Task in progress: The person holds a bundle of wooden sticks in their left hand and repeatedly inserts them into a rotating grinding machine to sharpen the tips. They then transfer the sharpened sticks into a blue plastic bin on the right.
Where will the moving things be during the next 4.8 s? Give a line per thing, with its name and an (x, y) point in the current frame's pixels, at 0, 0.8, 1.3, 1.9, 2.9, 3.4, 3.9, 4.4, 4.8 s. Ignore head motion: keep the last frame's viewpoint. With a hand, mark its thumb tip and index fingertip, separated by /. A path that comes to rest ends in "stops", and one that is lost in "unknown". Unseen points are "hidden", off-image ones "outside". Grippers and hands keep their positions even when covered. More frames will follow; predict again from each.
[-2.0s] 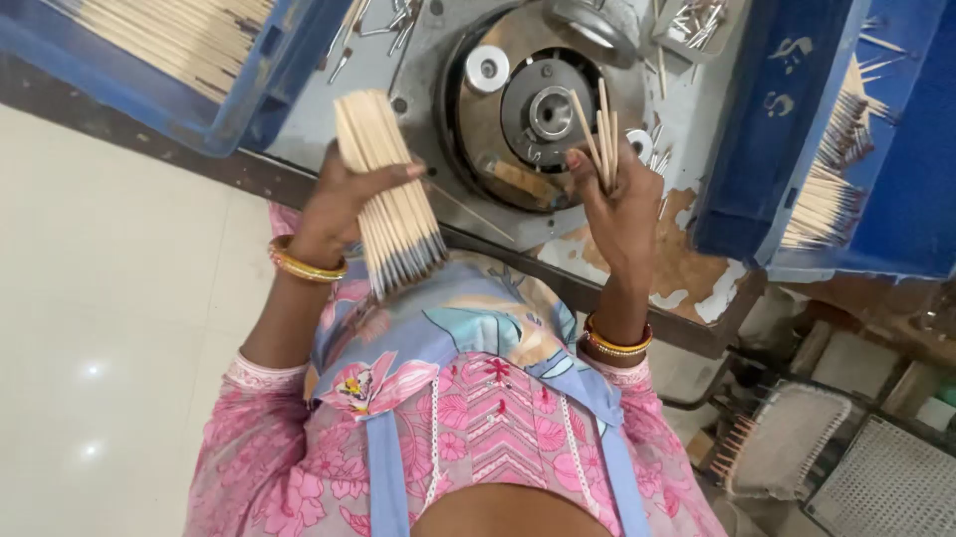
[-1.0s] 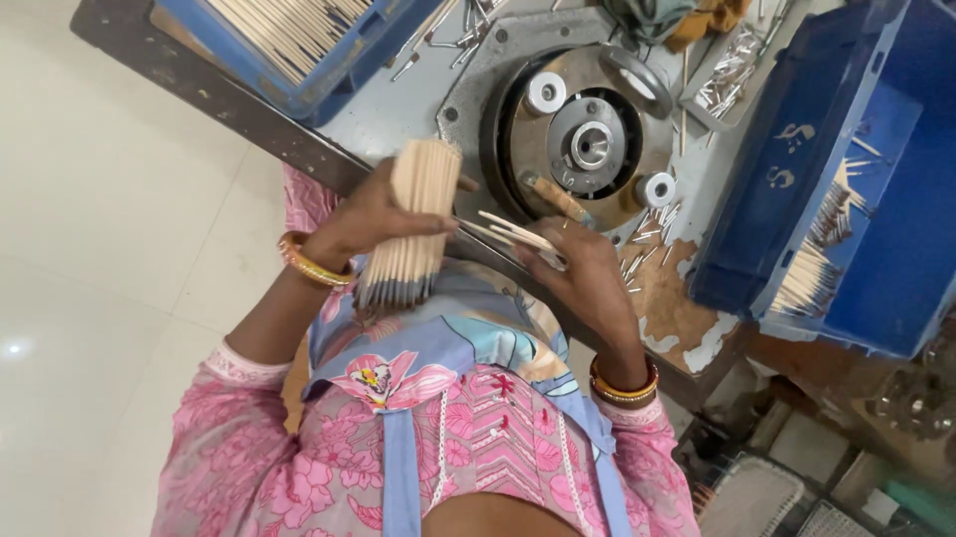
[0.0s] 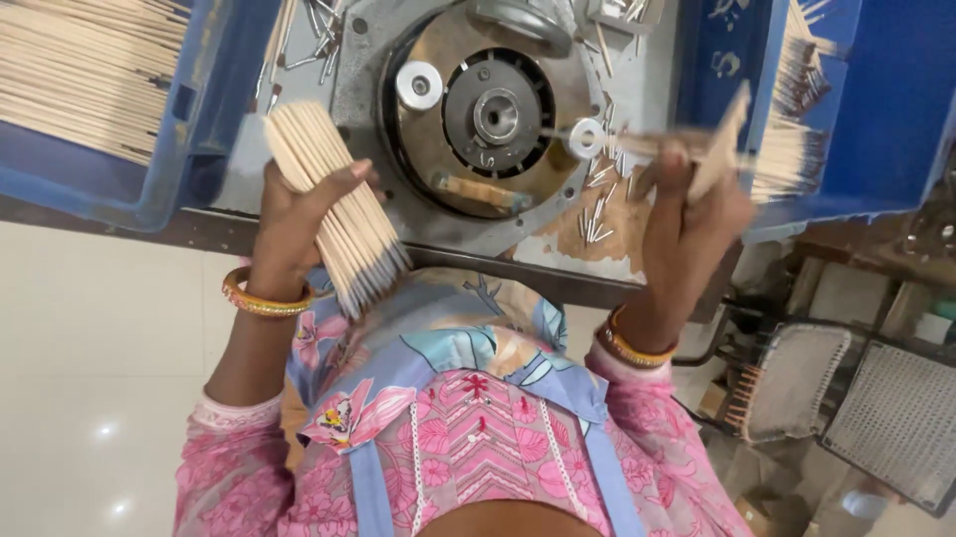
large bundle of wooden brush sticks: (338, 209) (412, 236) (384, 245) (368, 233) (360, 247) (402, 232) (343, 251) (377, 226) (360, 244)
small bunch of wooden brush sticks: (717, 149) (564, 230) (542, 203) (547, 121) (521, 124) (506, 193) (496, 115) (535, 103) (531, 141)
left hand: (359, 173)/(354, 162) (444, 243)/(442, 178) (423, 237)/(406, 191) (377, 189)/(377, 173) (373, 207)/(372, 185) (451, 241)/(447, 182) (366, 225)/(351, 196) (415, 206)/(402, 170) (391, 226)/(381, 202)
right hand: (676, 150)/(657, 149) (535, 177)/(531, 176) (503, 210)/(482, 210) (578, 148)/(588, 112) (532, 146)/(540, 103) (510, 225)/(515, 211) (530, 132)/(527, 100) (579, 143)/(571, 116) (513, 151)/(506, 128)

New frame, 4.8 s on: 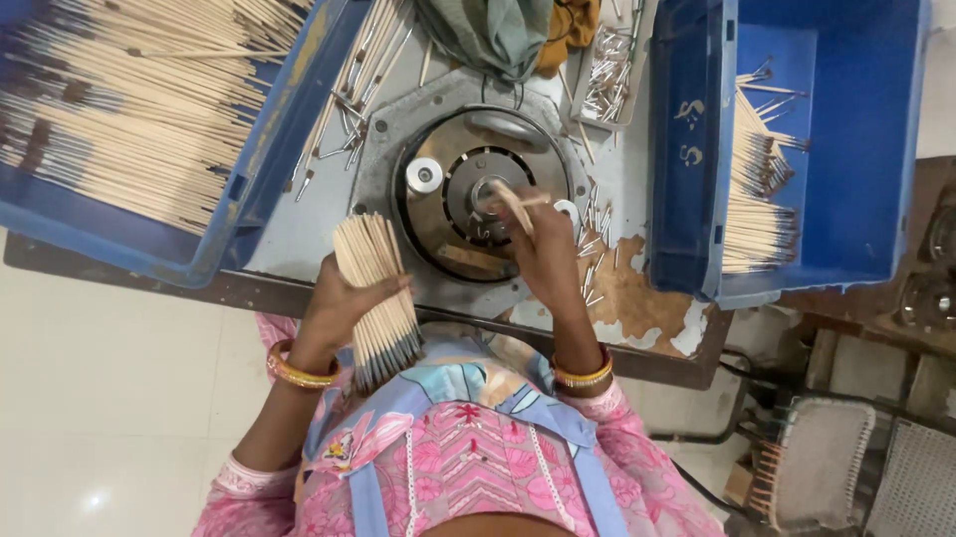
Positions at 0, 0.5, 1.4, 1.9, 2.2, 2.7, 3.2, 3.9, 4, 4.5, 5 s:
large bundle of wooden brush sticks: (376, 298) (388, 295) (375, 295) (397, 284) (404, 299) (366, 297) (389, 292) (390, 294) (395, 287) (365, 307) (380, 280)
small bunch of wooden brush sticks: (514, 209) (499, 187) (495, 179) (497, 247) (452, 267) (494, 193) (497, 250) (433, 263) (447, 267) (483, 196) (532, 196)
left hand: (403, 282)/(395, 264) (417, 280)/(411, 251) (397, 279)/(391, 260) (437, 289)/(433, 245) (440, 299)/(445, 267) (388, 276)/(380, 253) (429, 285)/(412, 239) (424, 292)/(421, 248) (433, 287)/(426, 243) (383, 285)/(380, 265) (409, 266)/(402, 248)
right hand: (501, 217)/(492, 199) (524, 203)/(518, 185) (519, 208)/(518, 187) (496, 275)/(495, 238) (466, 289)/(468, 264) (516, 222)/(517, 185) (502, 265)/(496, 242) (461, 268)/(464, 249) (469, 283)/(469, 263) (505, 210)/(505, 177) (531, 232)/(532, 200)

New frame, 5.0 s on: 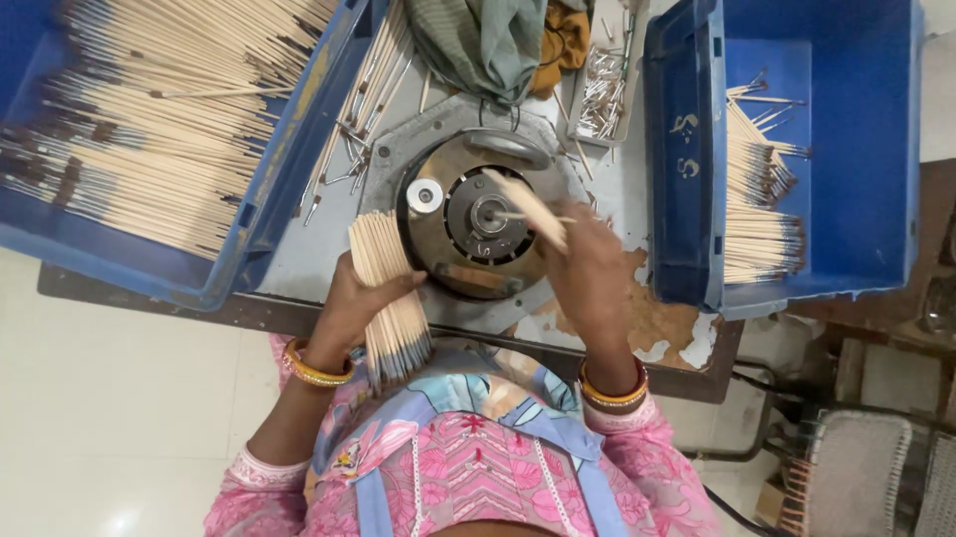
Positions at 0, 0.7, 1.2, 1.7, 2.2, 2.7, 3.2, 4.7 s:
large bundle of wooden brush sticks: (388, 295) (403, 299) (382, 312) (388, 302) (396, 304) (386, 312) (406, 303) (409, 302)
small bunch of wooden brush sticks: (530, 210) (481, 267) (485, 212) (487, 211) (459, 261) (482, 211) (549, 247) (446, 284)
left hand: (415, 281)/(410, 265) (442, 304)/(434, 255) (404, 300)/(396, 278) (418, 289)/(408, 270) (433, 306)/(421, 266) (411, 300)/(400, 275) (442, 300)/(432, 261) (443, 309)/(437, 265)
right hand: (531, 245)/(530, 214) (497, 282)/(493, 262) (502, 230)/(497, 211) (522, 229)/(522, 213) (469, 271)/(472, 252) (512, 234)/(512, 208) (514, 261)/(510, 234) (468, 286)/(474, 262)

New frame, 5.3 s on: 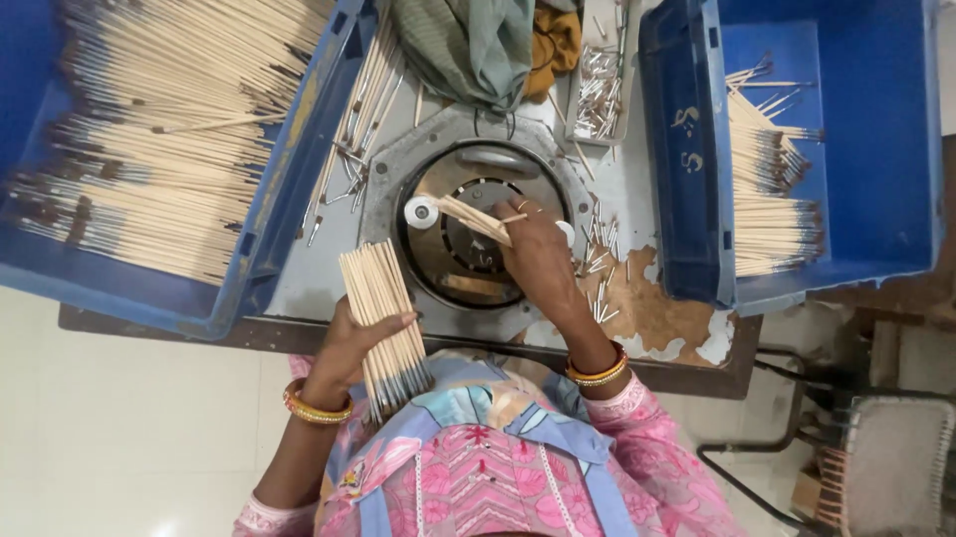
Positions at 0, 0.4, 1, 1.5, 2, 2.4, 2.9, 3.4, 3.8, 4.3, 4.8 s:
large bundle of wooden brush sticks: (384, 327) (403, 311) (399, 316) (391, 319) (411, 310) (379, 320) (397, 306) (390, 319) (393, 291) (391, 314) (396, 310)
small bunch of wooden brush sticks: (476, 221) (544, 231) (498, 240) (477, 216) (449, 298) (472, 210) (495, 262) (477, 218) (550, 245) (490, 212) (481, 209)
left hand: (407, 319)/(401, 298) (435, 315)/(435, 285) (430, 313)/(422, 285) (421, 312)/(409, 291) (443, 315)/(438, 280) (396, 298)/(392, 287) (432, 306)/(424, 285) (411, 305)/(406, 285) (424, 282)/(414, 263) (417, 305)/(413, 288) (417, 286)/(414, 270)
right hand: (500, 228)/(500, 206) (505, 258)/(505, 235) (485, 254)/(484, 227) (509, 228)/(502, 201) (477, 308)/(470, 279) (504, 237)/(498, 200) (496, 278)/(490, 257) (501, 235)/(496, 208) (503, 267)/(506, 243) (506, 235)/(505, 210) (520, 232)/(516, 193)

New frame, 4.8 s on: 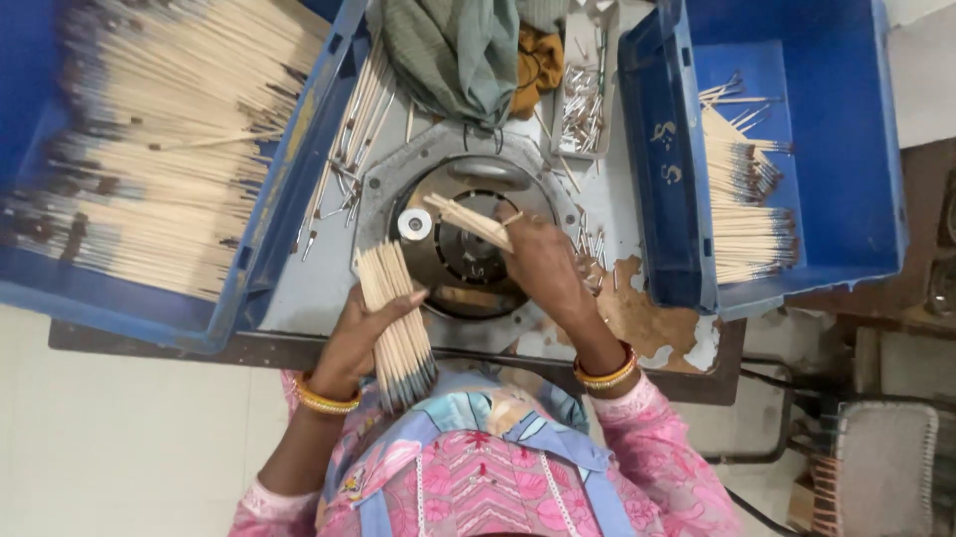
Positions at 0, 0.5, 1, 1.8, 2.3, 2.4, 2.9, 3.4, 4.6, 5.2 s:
small bunch of wooden brush sticks: (475, 224) (457, 275) (484, 227) (514, 227) (495, 240) (442, 297) (473, 227) (527, 258) (469, 224) (488, 229)
single wooden brush stick: hidden hidden hidden hidden hidden hidden hidden (507, 261) (554, 327) (554, 327)
left hand: (414, 300)/(412, 285) (436, 320)/(427, 293) (414, 309)/(407, 299) (420, 303)/(411, 287) (421, 319)/(417, 301) (434, 329)/(428, 288) (397, 316)/(392, 305) (432, 315)/(421, 291) (400, 309)/(397, 292) (422, 300)/(412, 290)
right hand: (514, 246)/(509, 208) (468, 287)/(470, 261) (509, 248)/(508, 219) (521, 250)/(523, 232) (477, 257)/(482, 236) (454, 298)/(460, 277) (498, 247)/(497, 222) (500, 276)/(503, 259) (500, 247)/(496, 215) (515, 246)/(508, 224)

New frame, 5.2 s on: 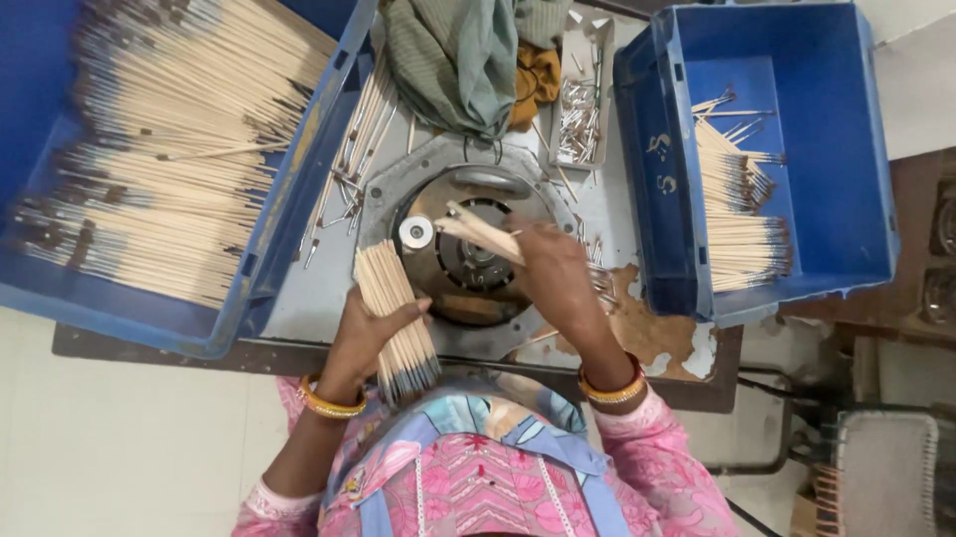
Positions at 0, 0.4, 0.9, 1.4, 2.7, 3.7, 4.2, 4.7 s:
large bundle of wooden brush sticks: (396, 321) (389, 332) (402, 344) (402, 325) (392, 341) (397, 329) (419, 339) (412, 332)
small bunch of wooden brush sticks: (485, 236) (488, 234) (477, 246) (458, 297) (484, 252) (518, 244) (500, 284) (497, 294)
left hand: (422, 307)/(412, 297) (411, 320)/(405, 300) (418, 316)/(415, 293) (437, 322)/(425, 294) (409, 318)/(409, 305) (425, 328)/(422, 314) (449, 343)/(439, 317) (443, 338)/(430, 319)
right hand: (512, 252)/(505, 231) (495, 260)/(494, 243) (515, 260)/(512, 231) (463, 306)/(456, 269) (506, 269)/(504, 241) (489, 259)/(495, 256) (475, 275)/(474, 266) (481, 279)/(478, 261)

